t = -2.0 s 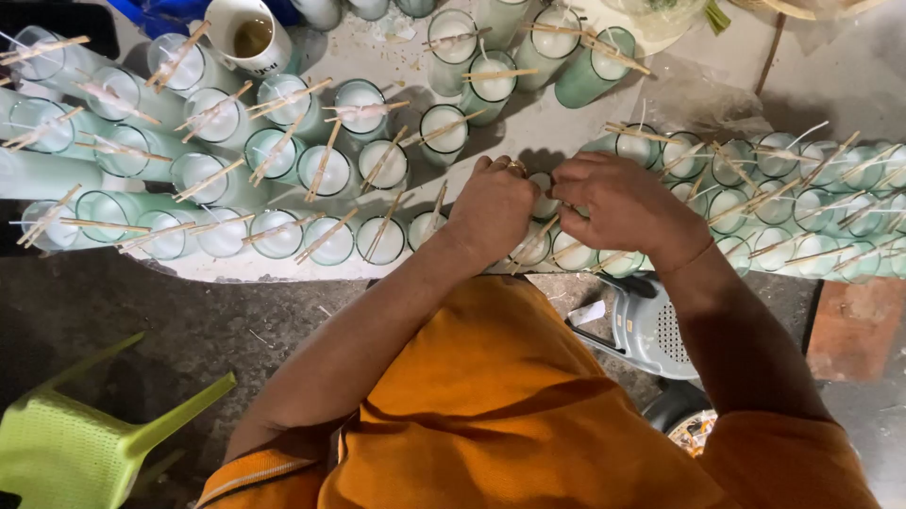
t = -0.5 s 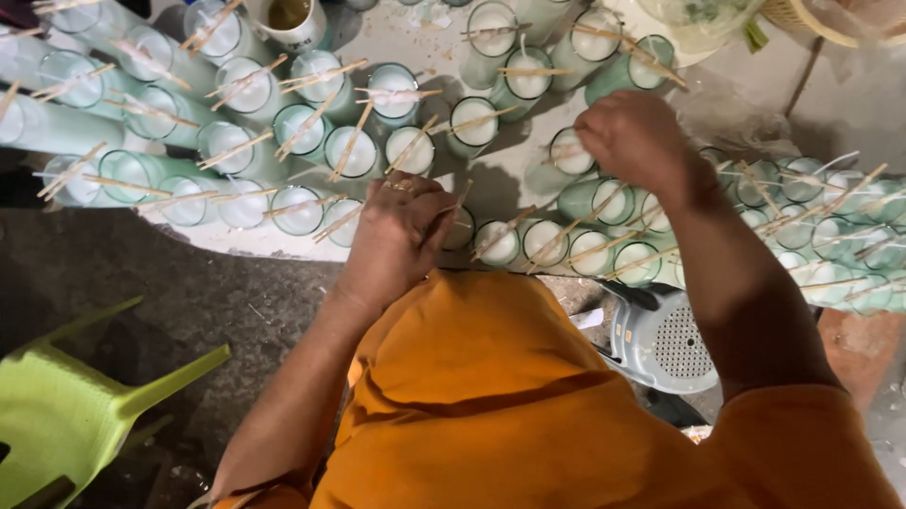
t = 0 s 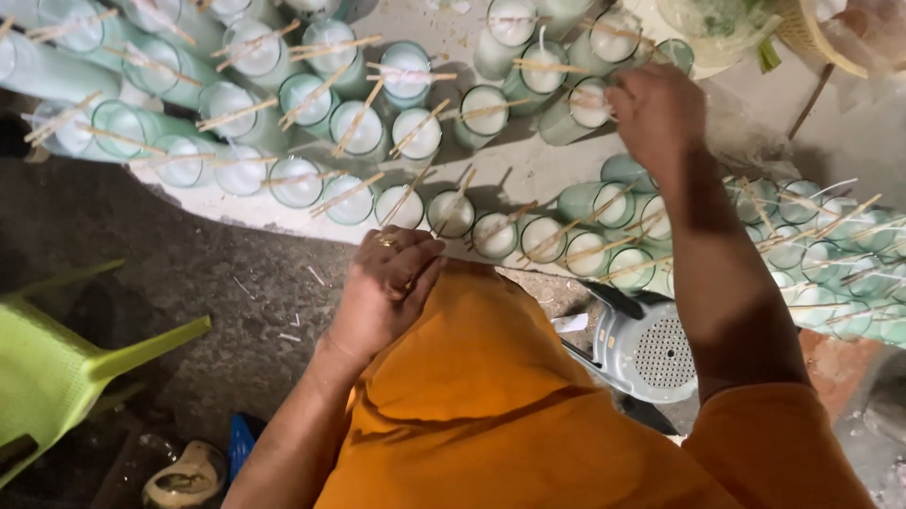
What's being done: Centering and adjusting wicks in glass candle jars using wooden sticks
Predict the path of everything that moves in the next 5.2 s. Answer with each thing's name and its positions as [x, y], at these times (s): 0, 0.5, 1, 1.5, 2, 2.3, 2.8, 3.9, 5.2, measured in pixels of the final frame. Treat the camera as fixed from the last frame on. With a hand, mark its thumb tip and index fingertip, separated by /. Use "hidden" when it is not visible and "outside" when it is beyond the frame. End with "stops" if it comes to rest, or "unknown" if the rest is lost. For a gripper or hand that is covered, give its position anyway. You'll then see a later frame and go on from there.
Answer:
glass candle jar with wick sticks: [494, 235] [483, 241] [488, 246] [491, 265] [492, 251] [496, 248] [498, 242] [549, 136] [549, 136]
left hand: [440, 258]/[443, 249] [465, 276]/[469, 253] [476, 268]/[480, 261] [482, 284]/[480, 291] [478, 265]/[476, 275] [480, 264]/[478, 272] [468, 278]/[469, 271] [443, 255]/[440, 245] [441, 242]/[442, 245]
right hand: [612, 90]/[622, 101] [489, 242]/[487, 221] [491, 245]/[499, 244] [503, 243]/[512, 252] [497, 254]/[519, 258] [505, 240]/[518, 242] [503, 221]/[520, 217] [459, 210]/[449, 209] [462, 206]/[456, 216]

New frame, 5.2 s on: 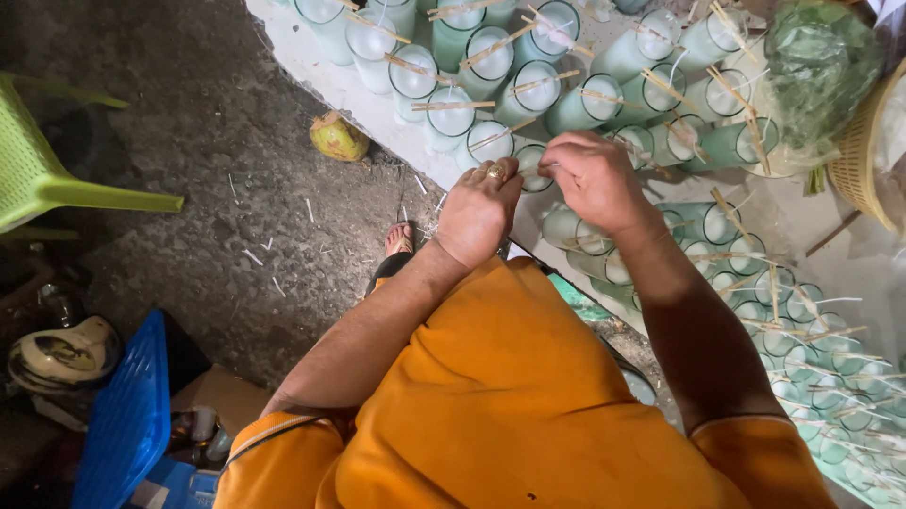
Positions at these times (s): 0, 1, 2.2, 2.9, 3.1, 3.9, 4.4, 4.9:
glass candle jar with wick sticks: [534, 167] [533, 169] hidden hidden hidden hidden [582, 158] [582, 158]
glass candle jar with wick sticks: [490, 143] [490, 143] [492, 146] [491, 148] [489, 148] [493, 150] [528, 160] [532, 152]
left hand: [522, 179]/[519, 184] [517, 191]/[521, 185] [476, 168]/[462, 147] [475, 145]/[476, 152] [470, 144]/[473, 151] [472, 151]/[466, 154] [517, 190]/[496, 154] [576, 248]/[558, 244]
right hand: [550, 160]/[541, 166] [544, 151]/[550, 154] [497, 142]/[498, 143] [501, 143]/[496, 145] [501, 144]/[497, 147] [517, 150]/[507, 144] [584, 204]/[582, 193] [607, 242]/[616, 235]

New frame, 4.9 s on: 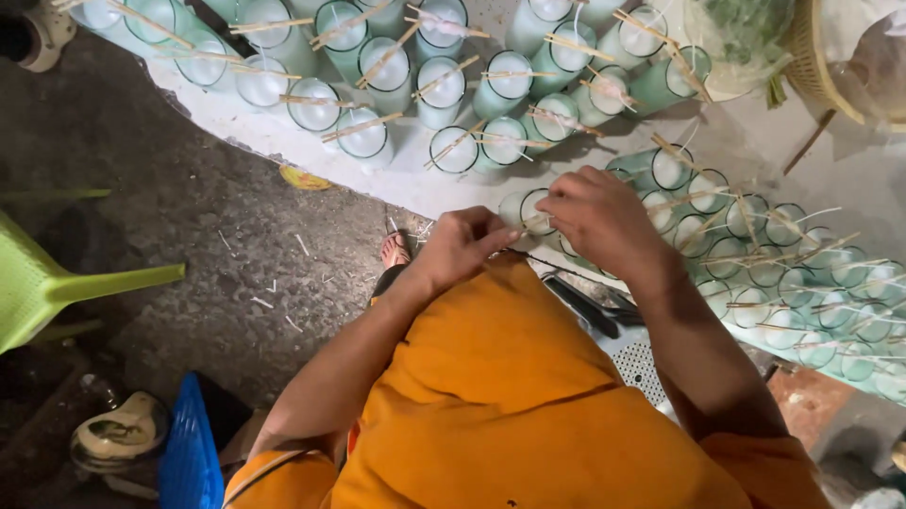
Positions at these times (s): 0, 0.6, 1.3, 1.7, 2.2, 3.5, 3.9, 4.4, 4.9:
left hand: [515, 235]/[501, 234] [524, 221]/[520, 237] [532, 226]/[526, 244] [528, 225]/[522, 241] [528, 225]/[519, 243] [526, 222]/[519, 241] [527, 223]/[517, 242] [530, 255]/[508, 239] [529, 227]/[521, 180]
right hand: [544, 222]/[549, 213] [543, 214]/[548, 217] [560, 210]/[565, 208] [557, 207]/[560, 205] [546, 225]/[554, 215] [544, 207]/[547, 212] [544, 212]/[542, 213] [599, 194]/[587, 180] [611, 238]/[609, 222]

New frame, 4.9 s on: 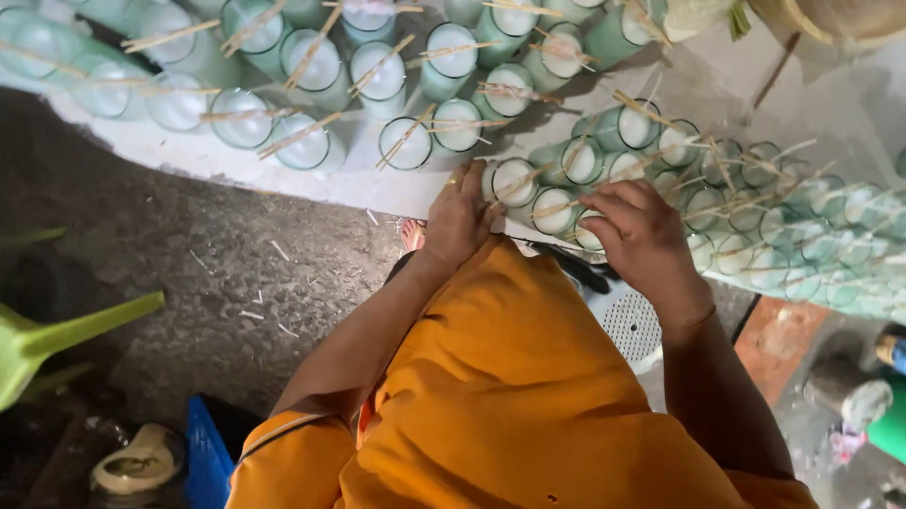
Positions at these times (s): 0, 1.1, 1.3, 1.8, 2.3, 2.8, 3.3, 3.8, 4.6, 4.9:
glass candle jar with wick sticks: [514, 181] [521, 157] stops
glass candle jar with wick sticks: [553, 211] [551, 214] [553, 216] [552, 217] [550, 209] [486, 212] [439, 196] stops
left hand: [500, 209]/[484, 161] [539, 221]/[526, 236] [540, 221]/[527, 235] [537, 224]/[528, 236] [541, 240]/[527, 190] [495, 232]/[462, 183] [452, 229]/[407, 201] [557, 224]/[561, 208] [570, 193]/[576, 192] [572, 191]/[576, 186]
right hand: [584, 213]/[579, 197] [557, 219]/[561, 223] [559, 216]/[563, 218] [558, 219]/[553, 218] [609, 174]/[602, 171] [605, 173]/[602, 166] [564, 188]/[556, 171] [575, 175]/[575, 177] [593, 162]/[598, 160] [594, 162]/[598, 159]

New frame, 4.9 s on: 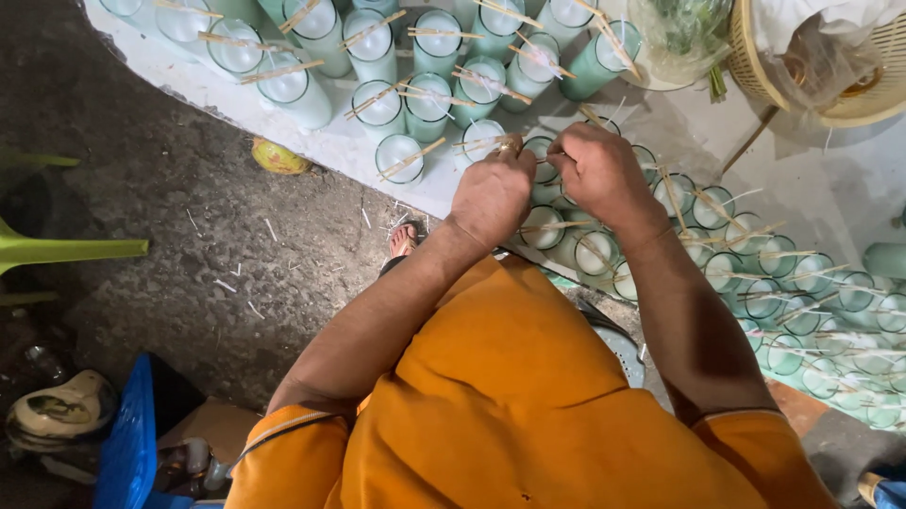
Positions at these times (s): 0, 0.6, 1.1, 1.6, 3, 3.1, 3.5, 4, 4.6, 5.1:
left hand: [524, 180]/[527, 173] [530, 162]/[534, 163] [527, 161]/[531, 161] [532, 162]/[536, 157] [584, 129]/[588, 131] [590, 120]/[603, 121] [576, 129]/[587, 134] [586, 139]/[585, 142] [583, 145]/[587, 136] [588, 143]/[589, 132]
right hand: [550, 158]/[554, 156] [545, 150]/[551, 143] [547, 153]/[544, 141] [544, 160]/[540, 154] [629, 117]/[642, 102] [618, 120]/[630, 110] [616, 129]/[619, 120] [613, 137]/[619, 139] [626, 138]/[629, 141] [625, 129]/[632, 136]

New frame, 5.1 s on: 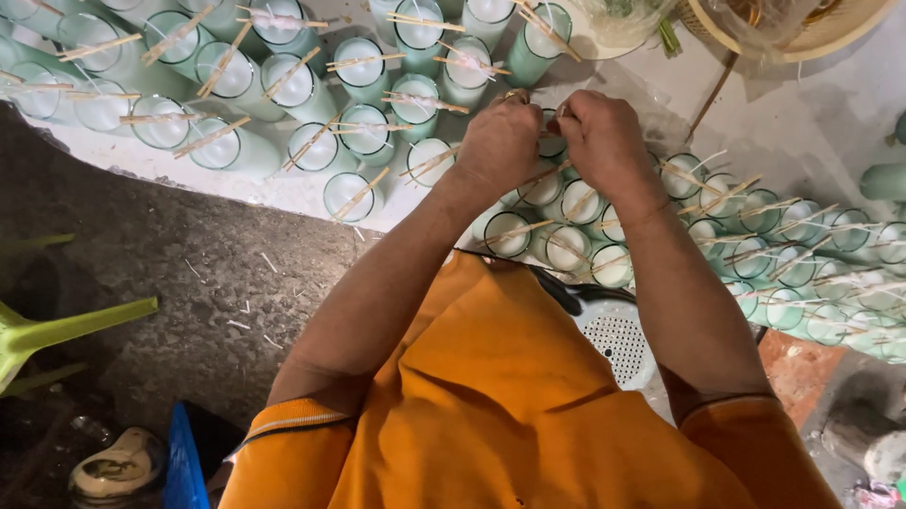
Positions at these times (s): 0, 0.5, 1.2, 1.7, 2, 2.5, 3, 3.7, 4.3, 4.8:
teal glass candle jar with wick sticks: [551, 134] [546, 136] [548, 133] [542, 132] [547, 134] [550, 132] [546, 127] [576, 88] stops
left hand: [533, 140]/[531, 128] [534, 150]/[541, 133] [527, 136]/[535, 120] [531, 138]/[529, 128] [523, 131]/[532, 127] [527, 135]/[528, 125] [461, 159]/[463, 145] [455, 215]/[452, 209] [527, 212]/[523, 196] [525, 202]/[522, 195]
right hand: [565, 120]/[573, 126] [565, 127]/[544, 117] [551, 146]/[548, 113] [556, 144]/[533, 110] [555, 128]/[529, 103] [568, 98]/[573, 92] [558, 110]/[565, 112] [549, 157]/[544, 143] [538, 190]/[542, 184] [539, 182]/[547, 182]

